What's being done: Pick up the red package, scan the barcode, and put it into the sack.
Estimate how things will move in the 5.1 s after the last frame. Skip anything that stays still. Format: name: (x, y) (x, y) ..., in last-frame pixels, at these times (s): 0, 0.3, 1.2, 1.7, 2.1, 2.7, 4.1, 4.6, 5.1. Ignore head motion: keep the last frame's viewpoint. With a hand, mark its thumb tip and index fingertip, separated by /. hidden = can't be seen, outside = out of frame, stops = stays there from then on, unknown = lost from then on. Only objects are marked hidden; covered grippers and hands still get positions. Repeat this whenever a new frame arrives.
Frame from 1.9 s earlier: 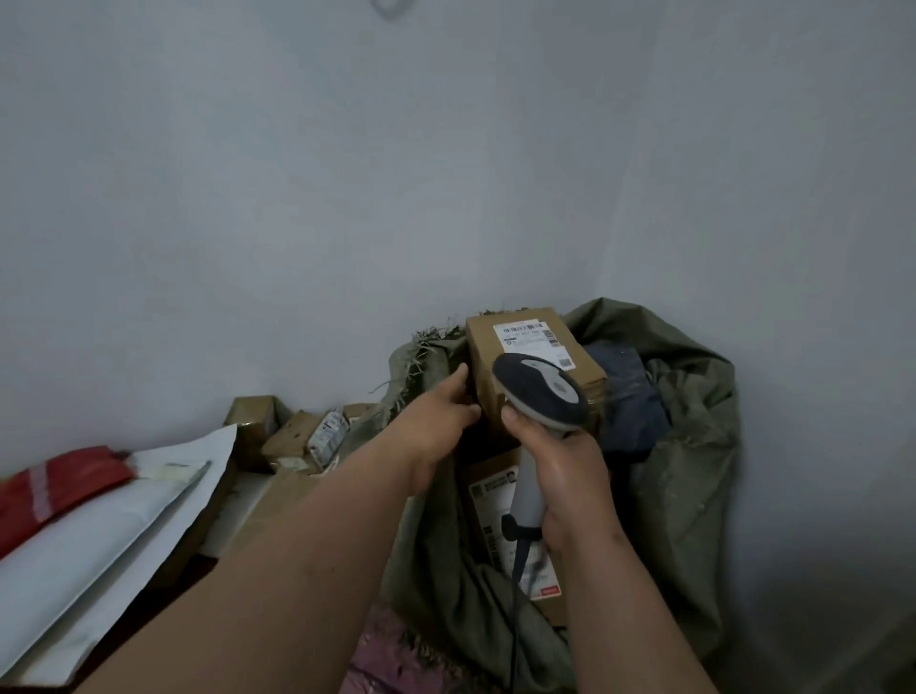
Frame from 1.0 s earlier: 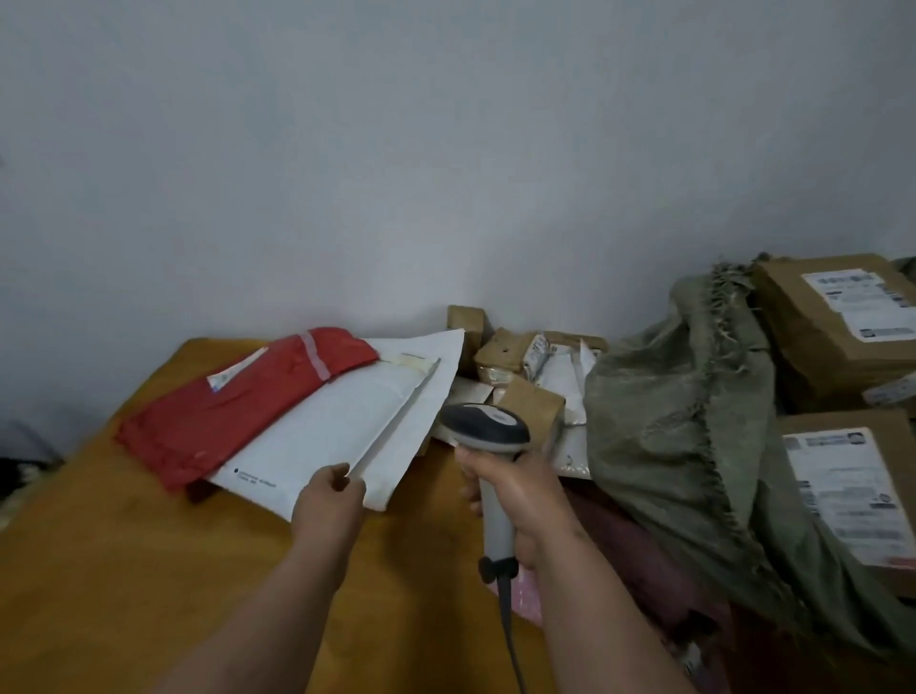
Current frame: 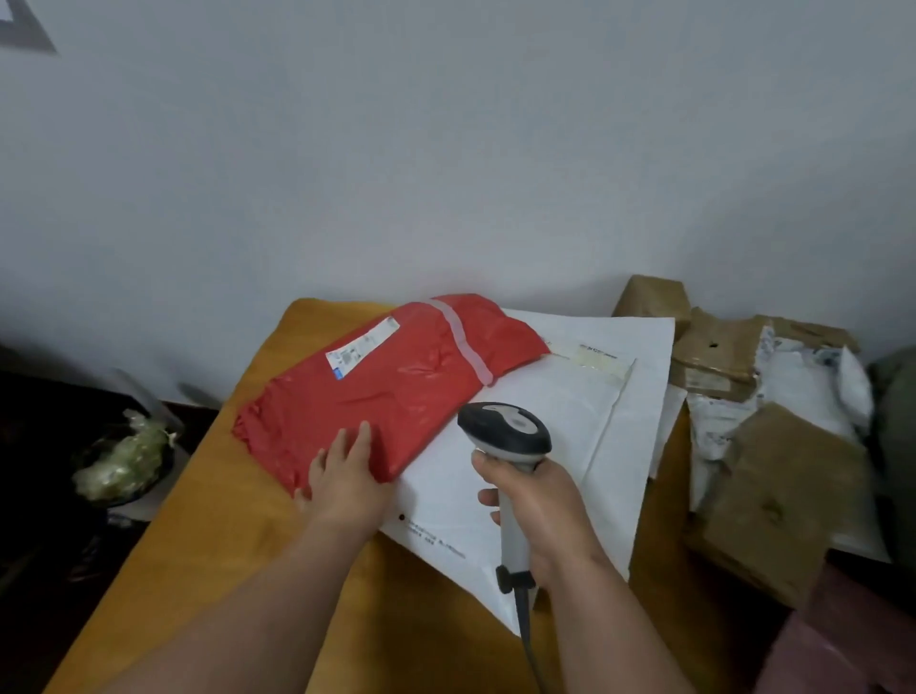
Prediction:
handheld barcode scanner: (508, 458) (517, 455) outside (561, 658) outside outside (608, 692) (607, 673) (611, 675)
red plastic package: (384, 386) (387, 376) (521, 538) (544, 534) (558, 549) (564, 559) (560, 545) stops
left hand: (386, 472)/(363, 418) (371, 424)/(388, 397) (404, 639)/(366, 592) (421, 582)/(412, 575) (449, 632)/(458, 637) (448, 635)/(460, 640) (446, 596)/(457, 597) stops
right hand: (475, 451)/(489, 447) (482, 443)/(497, 440) (674, 654)/(704, 655) (506, 642)/(509, 657) (525, 678)/outside outside (548, 670)/(551, 685) (550, 650)/(551, 666) (556, 652)/(553, 652)

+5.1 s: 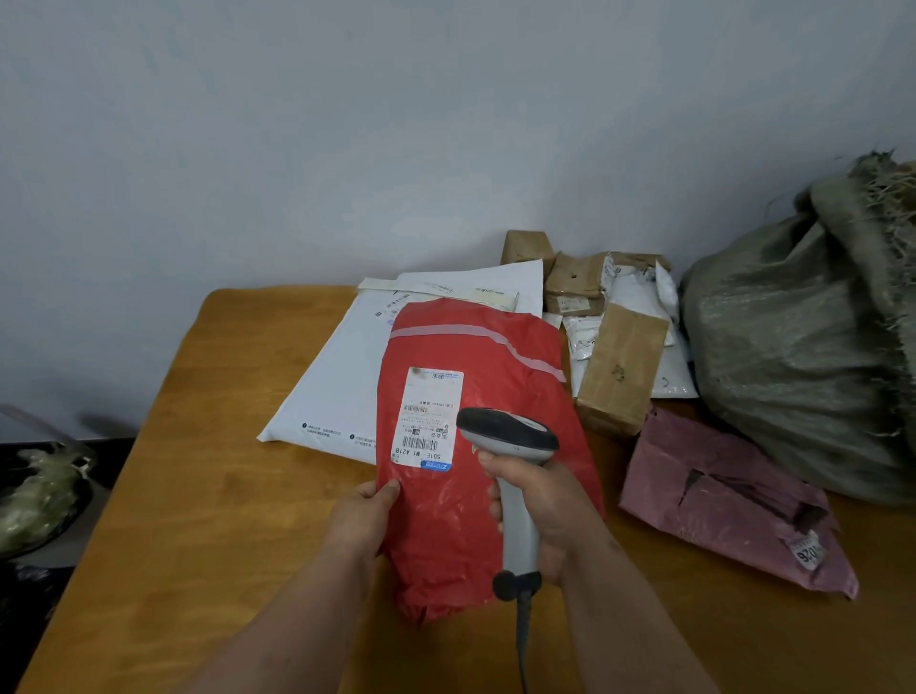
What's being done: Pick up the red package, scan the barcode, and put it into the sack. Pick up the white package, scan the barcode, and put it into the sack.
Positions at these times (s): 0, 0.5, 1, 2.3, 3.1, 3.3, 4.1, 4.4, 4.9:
handheld barcode scanner: (511, 461) (516, 458) (578, 440) outside outside outside outside outside (721, 416)
red plastic package: (479, 429) (478, 432) (478, 450) (898, 354) outside outside outside stops
left hand: (395, 479)/(405, 479) (397, 474)/(405, 476) (401, 430)/(397, 426) (745, 347)/(757, 280) outside outside outside (828, 377)/(779, 341) (555, 458)/(515, 443)
right hand: (474, 456)/(474, 463) (479, 454)/(481, 460) (543, 437)/(548, 438) outside outside outside outside outside (692, 417)/(681, 415)

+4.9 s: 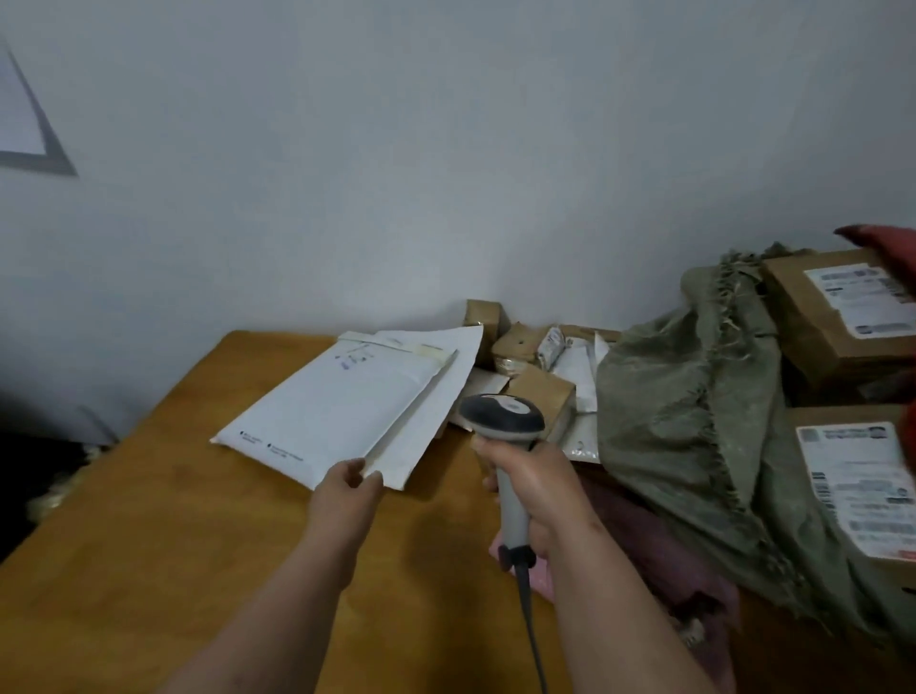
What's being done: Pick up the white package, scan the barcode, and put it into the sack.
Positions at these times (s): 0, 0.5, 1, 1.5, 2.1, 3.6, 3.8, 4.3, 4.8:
handheld barcode scanner: (505, 444) (417, 422) (379, 418) (399, 473) (386, 495) (397, 496) (402, 494) (411, 494) (428, 504)
white padded mailer: (336, 405) (350, 440) (381, 452) (378, 481) (391, 535) (391, 551) (393, 542) (394, 532) (388, 531)
left hand: (374, 465)/(359, 453) (299, 447)/(264, 463) (299, 456)/(296, 453) (290, 530)/(291, 518) (240, 553)/(204, 550) (315, 540)/(320, 535) (316, 533)/(318, 527) (320, 545)/(317, 531) (330, 560)/(328, 545)
right hand: (468, 437)/(480, 441) (388, 416)/(399, 425) (355, 412)/(371, 412) (369, 469)/(386, 471) (360, 486)/(374, 491) (371, 485)/(386, 488) (373, 483)/(394, 485) (379, 488)/(399, 487) (392, 500)/(405, 499)

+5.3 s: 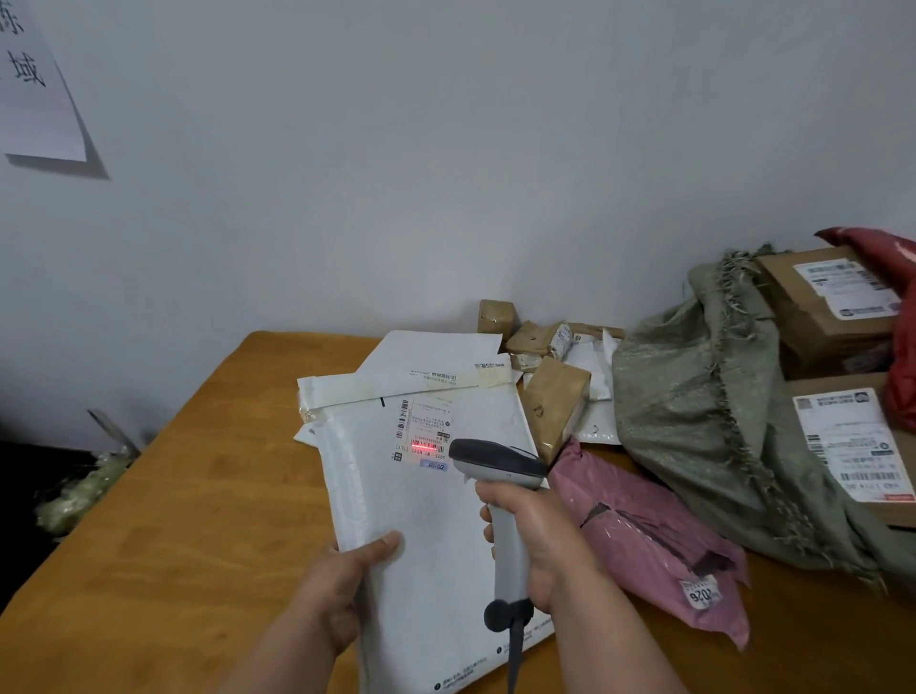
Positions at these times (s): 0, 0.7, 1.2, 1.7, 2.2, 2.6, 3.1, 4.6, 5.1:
handheld barcode scanner: (502, 486) (638, 481) outside outside outside outside (792, 414) (451, 429) (379, 455)
white padded mailer: (429, 518) (474, 407) (836, 264) outside outside outside outside hidden hidden
white creased padded mailer: (426, 355) (426, 355) (426, 355) (426, 355) (426, 355) (426, 355) (426, 355) (388, 397) (313, 481)
left hand: (410, 544)/(392, 532) (436, 435)/(432, 417) (764, 279)/(699, 255) outside outside/(905, 286) outside/(897, 261) (685, 356)/(650, 339) (352, 469)/(340, 447) (196, 534)/(214, 518)
right hand: (471, 487)/(475, 488) (592, 477)/(618, 476) (887, 405)/(910, 394) outside outside outside (757, 404)/(749, 413) (429, 424)/(436, 431) (354, 455)/(360, 463)

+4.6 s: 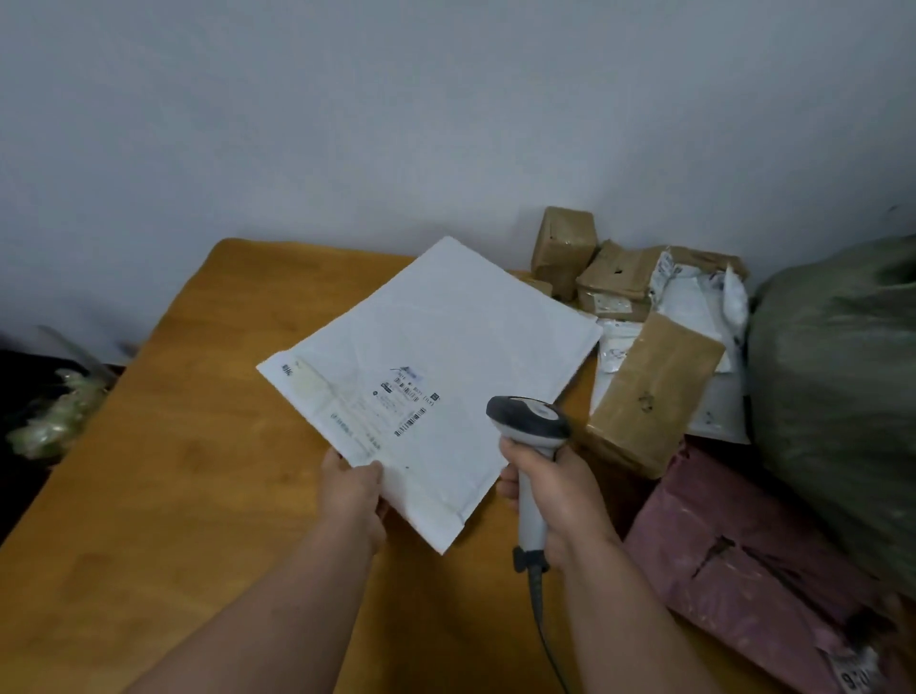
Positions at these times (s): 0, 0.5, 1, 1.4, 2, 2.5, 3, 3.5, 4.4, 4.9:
handheld barcode scanner: (530, 444) (433, 518) (397, 558) (374, 575) (423, 619) (434, 606) (447, 619) (452, 630) (513, 642) outside
white creased padded mailer: (429, 379) (345, 515) (331, 619) (373, 641) (378, 635) (353, 621) (355, 620) (357, 615) (369, 606) (486, 379)
left hand: (377, 471)/(359, 438) (155, 616)/(179, 587) (154, 482)/(187, 435) (284, 672)/(252, 578) (239, 679)/(240, 657) (209, 635)/(208, 613) (200, 638)/(190, 624) (203, 642)/(201, 618) (204, 639)/(201, 635) (318, 475)/(262, 458)
right hand: (497, 437)/(505, 442) (392, 523)/(401, 525) (355, 552)/(368, 557) (337, 569)/(343, 577) (387, 618)/(393, 627) (395, 622)/(409, 602) (413, 644)/(424, 632) (419, 655)/(428, 645) (477, 664)/(484, 644) outside

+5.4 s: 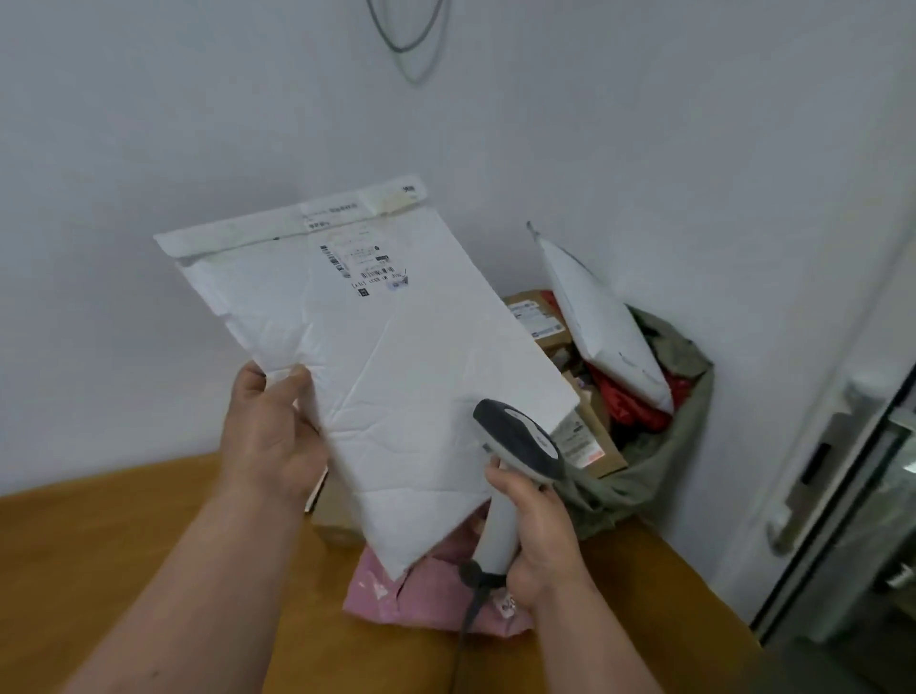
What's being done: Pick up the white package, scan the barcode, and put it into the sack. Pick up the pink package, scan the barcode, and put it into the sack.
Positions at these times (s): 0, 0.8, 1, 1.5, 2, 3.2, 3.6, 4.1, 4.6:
handheld barcode scanner: (512, 464) (668, 365) (661, 362) (664, 350) (661, 344) (482, 545) (474, 543) (365, 640) (347, 609)
white creased padded mailer: (384, 365) (602, 302) (597, 293) (590, 314) (585, 309) (585, 309) (585, 309) (585, 309) hidden
pink plastic package: (426, 594) (426, 594) (426, 594) (426, 594) (426, 594) (441, 560) (430, 563) (285, 641) outside
left hand: (318, 374)/(291, 355) (623, 303)/(594, 249) (633, 310)/(599, 267) (601, 312)/(580, 273) (580, 319)/(550, 295) (413, 589)/(413, 603) (411, 592)/(405, 601) (268, 663)/(271, 659) (252, 599)/(220, 585)
right hand: (474, 475)/(487, 457) (651, 353)/(632, 364) (644, 353)/(625, 363) (649, 343)/(639, 356) (642, 342)/(633, 352) (467, 558)/(473, 562) (457, 551)/(467, 554) (334, 669)/(345, 643) (307, 620)/(311, 633)

